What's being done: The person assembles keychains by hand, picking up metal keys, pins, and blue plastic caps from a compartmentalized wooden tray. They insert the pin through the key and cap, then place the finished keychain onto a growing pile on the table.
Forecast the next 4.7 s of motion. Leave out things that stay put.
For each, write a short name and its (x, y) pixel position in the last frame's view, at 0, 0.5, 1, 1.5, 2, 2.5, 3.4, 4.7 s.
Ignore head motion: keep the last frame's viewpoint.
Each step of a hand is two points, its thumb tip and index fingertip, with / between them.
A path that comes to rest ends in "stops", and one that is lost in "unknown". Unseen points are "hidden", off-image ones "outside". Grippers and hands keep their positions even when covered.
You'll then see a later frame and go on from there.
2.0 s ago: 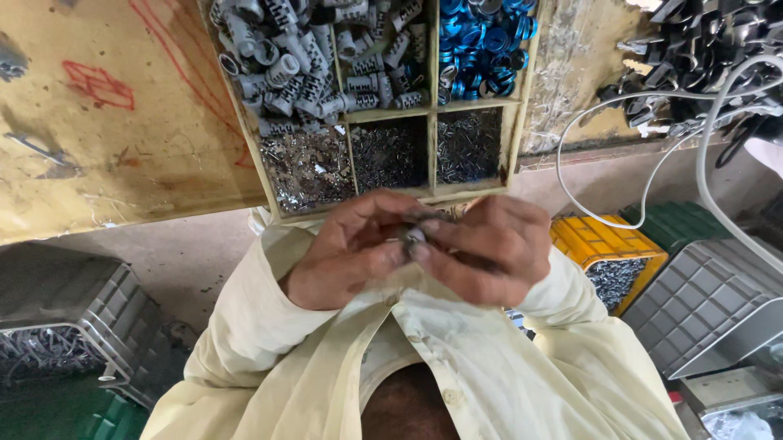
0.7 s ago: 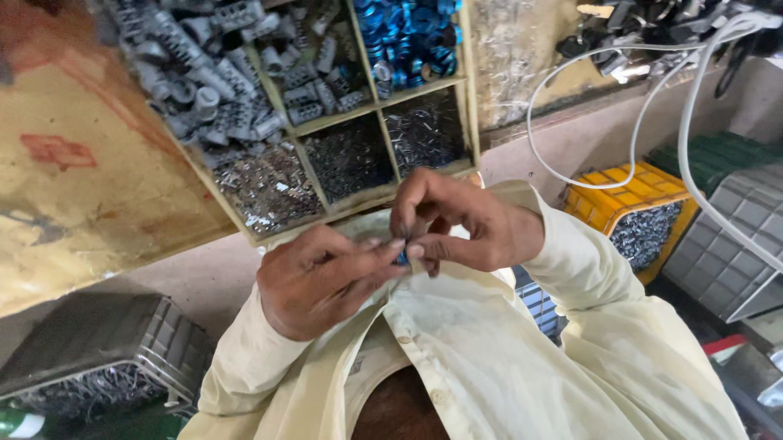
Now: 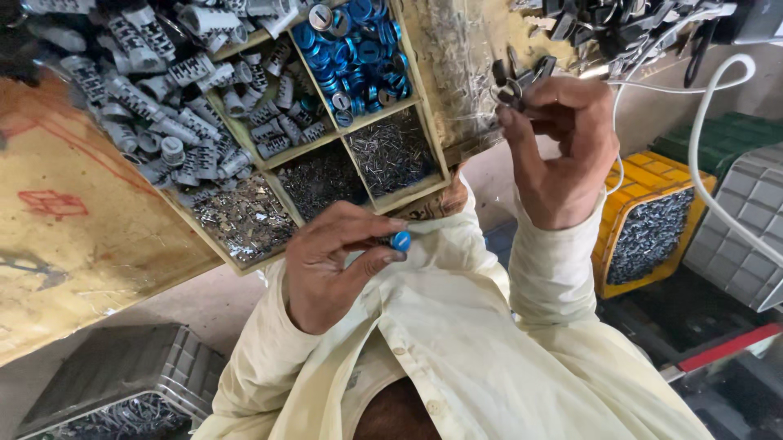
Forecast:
grey lock cylinder: hidden (388, 229) (412, 238) (491, 61) stops
blue cap: (401, 241) (406, 228) (427, 232) (491, 46) stops
black-headed keys on a ring: (510, 83) (429, 204) (414, 209) (477, 23) stops
tiny metal plate: hidden hidden hidden hidden (274, 238) (308, 264) (351, 244) (350, 235)
left hand: (390, 257)/(393, 227) (384, 250)/(388, 222) (382, 270)/(363, 234) (281, 251)/(267, 245) (274, 249)/(258, 254) (309, 276)/(304, 259) (343, 261)/(346, 243) (347, 248)/(347, 236)
right hand: (502, 110)/(537, 103) (450, 219)/(456, 207) (425, 229)/(432, 209) (332, 216)/(317, 202) (341, 213)/(344, 202) (370, 230)/(374, 217) (367, 230)/(380, 212) (360, 234)/(363, 234)

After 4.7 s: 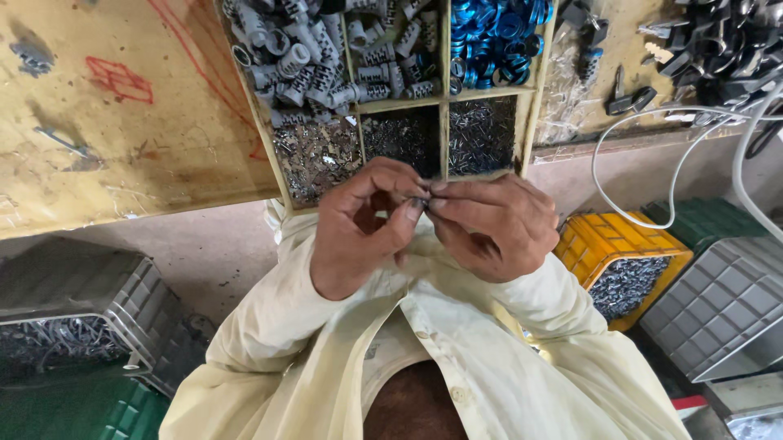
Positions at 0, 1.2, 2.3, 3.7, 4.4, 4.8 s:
grey lock cylinder: hidden (435, 225) (422, 245) hidden (438, 209) (407, 226)
blue cap: hidden hidden hidden (434, 247) (455, 212) (426, 226)
black-headed keys on a ring: hidden hidden hidden hidden (596, 170) (444, 220)
tiny metal plate: (423, 199) (404, 225) hidden hidden hidden hidden
left hand: (414, 213)/(416, 200) (390, 235)/(397, 222) (408, 261)/(430, 221) (426, 260)/(437, 245) (441, 226)/(454, 197) (414, 243)/(417, 219)
right hand: (431, 202)/(449, 200) (442, 228)/(461, 203) (423, 259)/(433, 254) (452, 247)/(465, 226) (587, 170)/(632, 134) (461, 238)/(460, 232)

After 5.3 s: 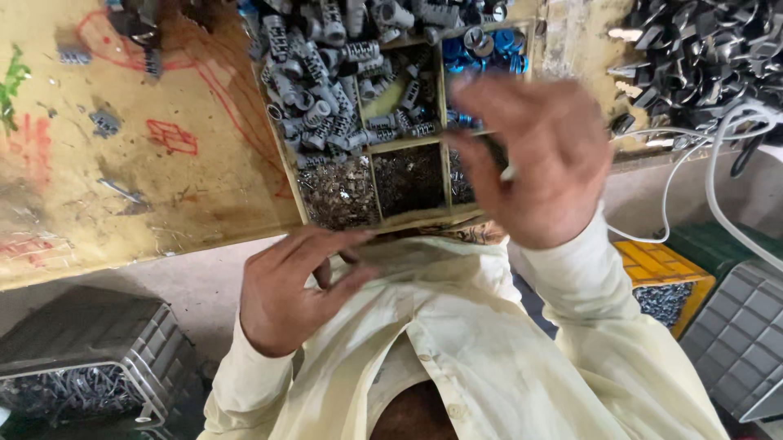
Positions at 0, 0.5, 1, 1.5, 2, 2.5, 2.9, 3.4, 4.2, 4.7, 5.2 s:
grey lock cylinder: hidden hidden hidden hidden hidden hidden hidden (412, 131) (412, 131) (394, 117) (428, 230)
tiny metal plate: hidden hidden (380, 213) (418, 227) (420, 237) (412, 234) (421, 234) (443, 217) (418, 231) (373, 237) (389, 238)
left hand: (371, 274)/(361, 235) (350, 235)/(339, 220) (370, 221)/(368, 206) (404, 235)/(414, 219) (407, 243)/(411, 229) (401, 245)/(401, 227) (414, 247)/(410, 229) (430, 221)/(445, 217) (407, 243)/(409, 227) (362, 249)/(362, 235) (376, 244)/(372, 232)
right hand: (456, 129)/(468, 91) (419, 206)/(419, 190) (418, 211)/(421, 195) (435, 235)/(436, 223) (438, 238)/(435, 230) (448, 191)/(459, 182) (475, 182)/(478, 179) (449, 220)/(469, 218) (428, 231)/(433, 227) (417, 140)/(388, 126) (430, 236)/(440, 211)

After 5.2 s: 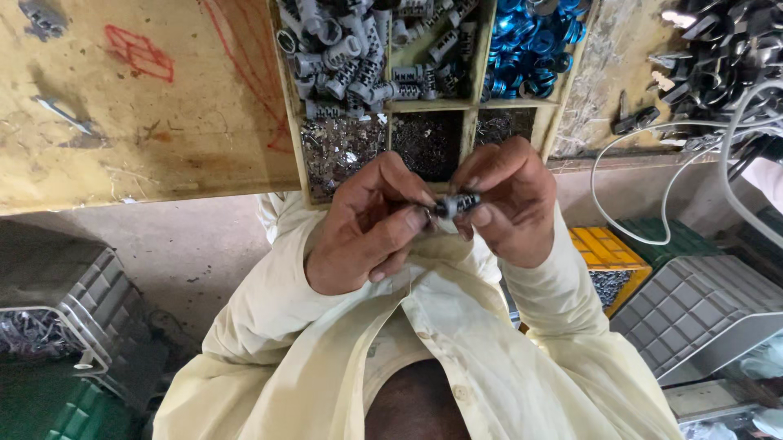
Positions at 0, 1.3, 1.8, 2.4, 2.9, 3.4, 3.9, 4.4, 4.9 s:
grey lock cylinder: (455, 204) (433, 216) (440, 200) (436, 199) (431, 205) (425, 211) (418, 218) hidden hidden
blue cap: hidden hidden (502, 106) (446, 205) (447, 241) (447, 216) (424, 223) hidden hidden
black-headed keys on a ring: (634, 120) (634, 120) (634, 120) (634, 120) (634, 120) (610, 131) (502, 204) hidden hidden
left hand: (413, 216)/(410, 202) (433, 224)/(442, 198) (440, 220)/(453, 181) (438, 214)/(455, 173) (475, 248)/(488, 214) (478, 224)/(492, 194) (447, 233)/(455, 203) (412, 286)/(414, 267) (408, 196)/(412, 163)
right hand: (472, 213)/(484, 186) (460, 221)/(473, 220) (537, 123)/(552, 114) (487, 208)/(493, 193) (496, 234)/(501, 218) (648, 126)/(662, 106) (544, 228)/(547, 209) (528, 278)/(508, 279) (621, 118)/(643, 83)

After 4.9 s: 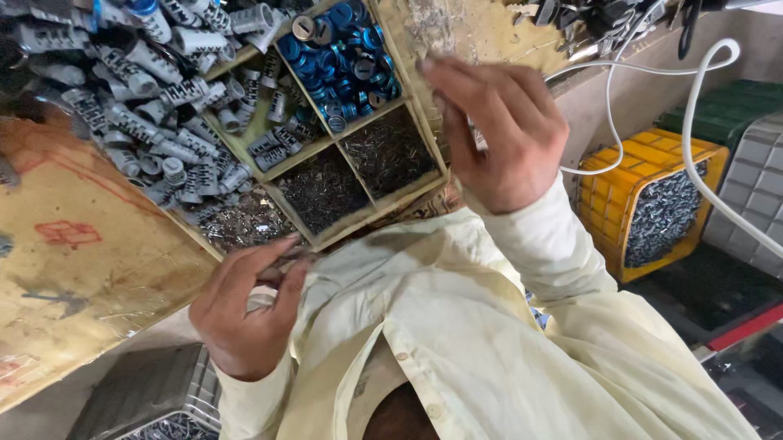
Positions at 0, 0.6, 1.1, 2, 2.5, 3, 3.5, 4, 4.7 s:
tiny metal plate: hidden hidden (289, 277) (344, 250) (344, 251) (337, 246) (328, 246) (349, 248) (348, 229)
left hand: (304, 262)/(285, 238) (270, 263)/(263, 253) (287, 280)/(282, 265) (330, 266)/(330, 244) (329, 264)/(326, 247) (327, 261)/(322, 243) (330, 256)/(321, 241) (346, 261)/(344, 247) (335, 237)/(349, 227)
right hand: (439, 108)/(421, 80) (337, 220)/(319, 200) (347, 233)/(337, 219) (363, 244)/(357, 237) (364, 248)/(357, 242) (362, 245)/(353, 228) (361, 180)/(370, 169) (390, 217)/(395, 205) (355, 235)/(363, 233)

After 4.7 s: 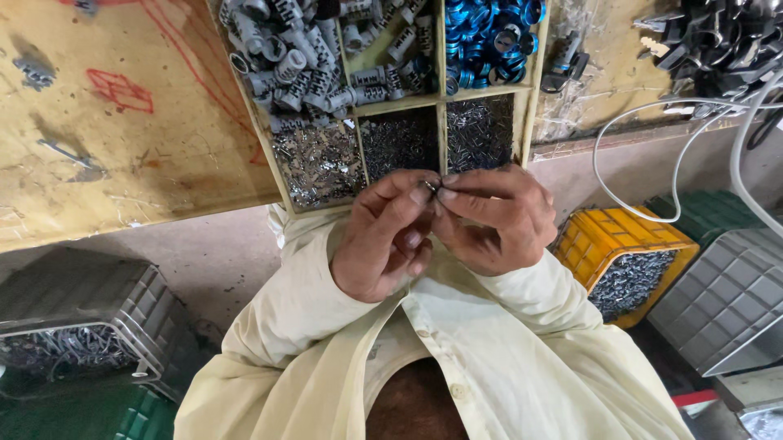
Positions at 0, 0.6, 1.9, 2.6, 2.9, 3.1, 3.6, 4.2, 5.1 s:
grey lock cylinder: hidden hidden (406, 211) (387, 197) (408, 171) (437, 225) (407, 208) (421, 200) (440, 235)
blue cap: hidden hidden hidden hidden hidden hidden (483, 78) (436, 186) (459, 240)
tiny metal plate: (433, 187) (367, 230) (389, 214) hidden hidden hidden hidden hidden hidden
left hand: (415, 192)/(430, 186) (373, 243)/(363, 224) (381, 229)/(368, 214) (386, 212)/(361, 201) (402, 212)/(396, 181) (416, 246)/(413, 221) (405, 237)/(407, 205) (415, 217)/(425, 176) (447, 257)/(454, 223)
right hand: (436, 197)/(459, 196) (395, 230)/(381, 224) (420, 208)/(412, 195) (415, 199)/(396, 190) (420, 180)/(429, 167) (423, 231)/(440, 215) (494, 85)/(499, 74) (447, 198)/(452, 176) (557, 116)/(550, 100)

